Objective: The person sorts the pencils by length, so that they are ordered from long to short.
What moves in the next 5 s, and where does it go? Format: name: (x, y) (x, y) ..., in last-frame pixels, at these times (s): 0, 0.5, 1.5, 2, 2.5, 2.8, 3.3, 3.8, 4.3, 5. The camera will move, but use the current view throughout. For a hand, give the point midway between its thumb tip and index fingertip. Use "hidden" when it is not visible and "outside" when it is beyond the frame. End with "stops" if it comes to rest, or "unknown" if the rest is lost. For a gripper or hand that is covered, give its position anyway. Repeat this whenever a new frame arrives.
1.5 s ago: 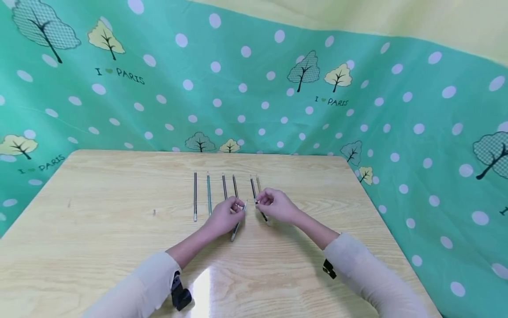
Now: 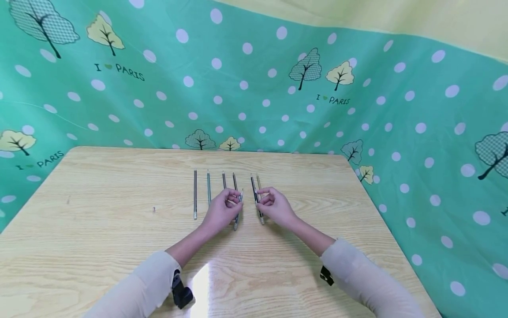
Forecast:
light blue pencil: (239, 208) (238, 207) (228, 204) (229, 204) (229, 204) (229, 203) (230, 201) (234, 196) (243, 194) (259, 190)
short black pencil: (260, 207) (253, 204) (241, 202) (238, 201) (238, 201) (238, 200) (238, 198) (246, 192) (254, 188) (264, 183)
left hand: (238, 202) (235, 195) (224, 191) (224, 190) (224, 190) (224, 188) (224, 186) (228, 182) (239, 180) (256, 176)
right hand: (254, 201) (248, 195) (235, 190) (232, 189) (231, 190) (230, 189) (232, 186) (240, 181) (249, 178) (259, 172)

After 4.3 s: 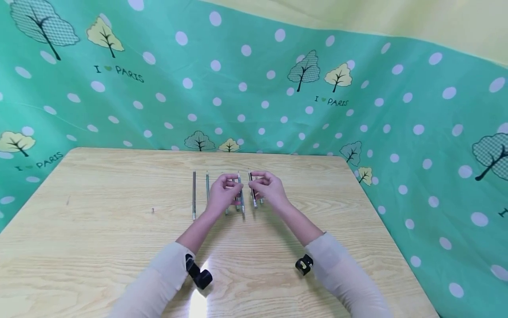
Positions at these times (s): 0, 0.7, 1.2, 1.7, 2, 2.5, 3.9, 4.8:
light blue pencil: (241, 195) (258, 191) (265, 189) (267, 188) (269, 189) (270, 190) (273, 194) (273, 194)
short black pencil: (252, 189) (263, 184) (269, 180) (278, 177) (281, 177) (287, 180) (284, 190) (285, 191)
left hand: (237, 181) (254, 177) (262, 177) (264, 178) (266, 179) (266, 179) (267, 182) (269, 189)
right hand: (247, 179) (258, 173) (265, 169) (274, 167) (278, 168) (283, 171) (277, 182) (279, 183)

